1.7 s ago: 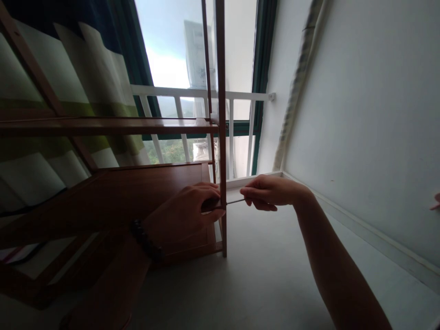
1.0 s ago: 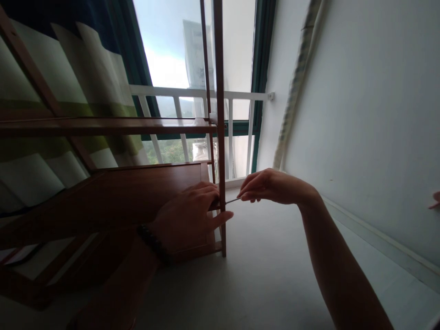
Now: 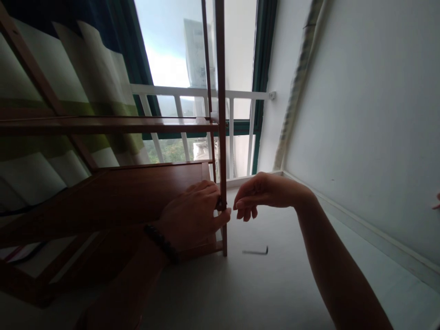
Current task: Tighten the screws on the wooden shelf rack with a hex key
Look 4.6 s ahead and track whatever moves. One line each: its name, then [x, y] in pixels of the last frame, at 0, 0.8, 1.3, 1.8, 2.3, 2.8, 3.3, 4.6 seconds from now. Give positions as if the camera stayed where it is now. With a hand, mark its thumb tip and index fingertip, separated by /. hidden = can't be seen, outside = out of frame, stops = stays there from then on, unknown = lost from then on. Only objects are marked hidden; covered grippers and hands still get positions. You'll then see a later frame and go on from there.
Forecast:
L-shaped metal hex key: [256, 252] [307, 322] [268, 285] [251, 202] [244, 184] [241, 209] [236, 200] [235, 199]
left hand: [230, 207]/[224, 209] outside [258, 295]/[265, 299] [244, 206]/[239, 201] [222, 186]/[220, 185] [220, 214]/[233, 193] unknown
right hand: [242, 208]/[237, 213] [252, 216]/[258, 218] [253, 209]/[257, 213] [247, 218]/[241, 211] [247, 195]/[242, 198] [245, 210]/[240, 210] [247, 199]/[242, 195] [247, 199]/[242, 195]

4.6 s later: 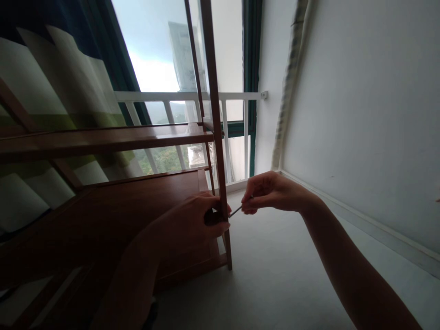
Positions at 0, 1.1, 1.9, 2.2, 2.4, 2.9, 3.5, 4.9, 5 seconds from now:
left hand: [227, 224]/[228, 219] [229, 225]/[228, 222] [233, 220]/[228, 222] [234, 217]/[230, 217] [235, 215]/[231, 219] [237, 216]/[234, 205] [239, 214]/[235, 201] [239, 216]/[236, 204] [239, 215]/[237, 204]
right hand: [250, 210]/[244, 205] [248, 214]/[242, 209] [247, 215]/[243, 212] [245, 218]/[243, 214] [248, 213]/[242, 209] [247, 201]/[243, 203] [248, 207]/[252, 221] [251, 209]/[245, 204] [255, 215]/[246, 207]

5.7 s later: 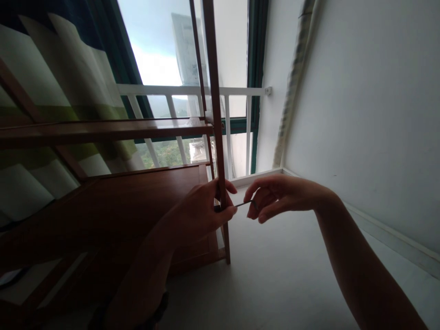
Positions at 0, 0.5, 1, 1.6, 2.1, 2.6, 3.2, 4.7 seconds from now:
left hand: [238, 208]/[237, 197] [238, 208]/[237, 196] [239, 214]/[236, 196] [237, 210]/[235, 194] [222, 222]/[223, 222] unknown
right hand: [262, 219]/[246, 205] [252, 208]/[245, 205] [248, 204]/[253, 218] [256, 215]/[245, 207] [245, 200]/[252, 211] [258, 210]/[243, 197] [248, 211]/[254, 226] [251, 210]/[240, 203]

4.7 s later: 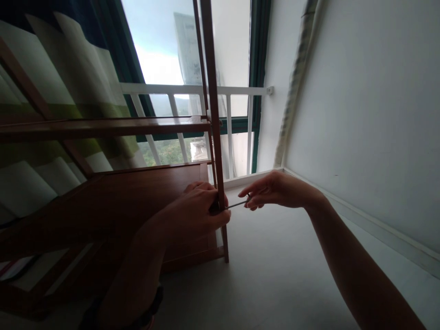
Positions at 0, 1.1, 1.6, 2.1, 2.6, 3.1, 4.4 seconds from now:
left hand: [229, 212]/[225, 214] [230, 212]/[223, 215] [231, 212]/[224, 214] [230, 212]/[225, 214] [229, 224]/[225, 214] [231, 223]/[225, 217] [229, 220]/[224, 210]
right hand: [251, 207]/[240, 201] [251, 207]/[240, 200] [259, 215]/[245, 201] [255, 210]/[242, 205] [248, 198]/[242, 206] [248, 204]/[243, 205] [244, 198]/[241, 199]

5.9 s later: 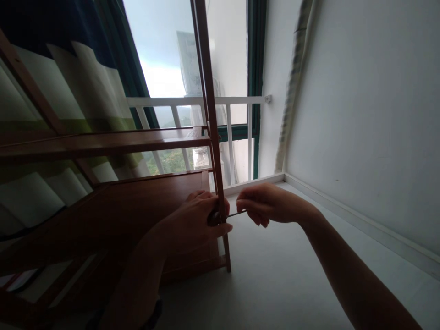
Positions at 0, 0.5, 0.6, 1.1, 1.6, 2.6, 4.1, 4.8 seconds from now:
left hand: [230, 228]/[226, 219] [230, 229]/[225, 219] [230, 228]/[226, 218] [231, 228]/[225, 219] [231, 228]/[227, 218] [231, 228]/[226, 219] [237, 238]/[217, 227] [231, 221]/[220, 226]
right hand: [239, 208]/[243, 217] [249, 216]/[239, 215] [247, 214]/[241, 216] [242, 210]/[260, 241] [261, 227]/[242, 216] [254, 215]/[241, 206] [252, 209]/[245, 214] [250, 201]/[244, 202]

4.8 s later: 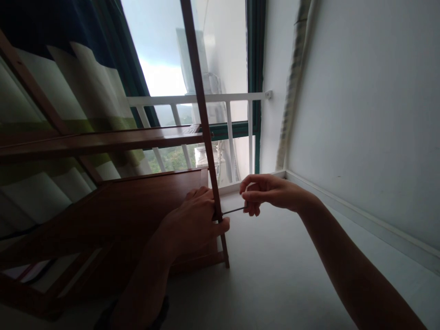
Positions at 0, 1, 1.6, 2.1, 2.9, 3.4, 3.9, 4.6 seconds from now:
right hand: [246, 198]/[241, 198] [246, 215]/[238, 215] [246, 210]/[234, 209] [254, 220]/[236, 210] [245, 203]/[239, 203] [249, 210]/[236, 202] [245, 214]/[249, 232] [244, 217]/[241, 212]

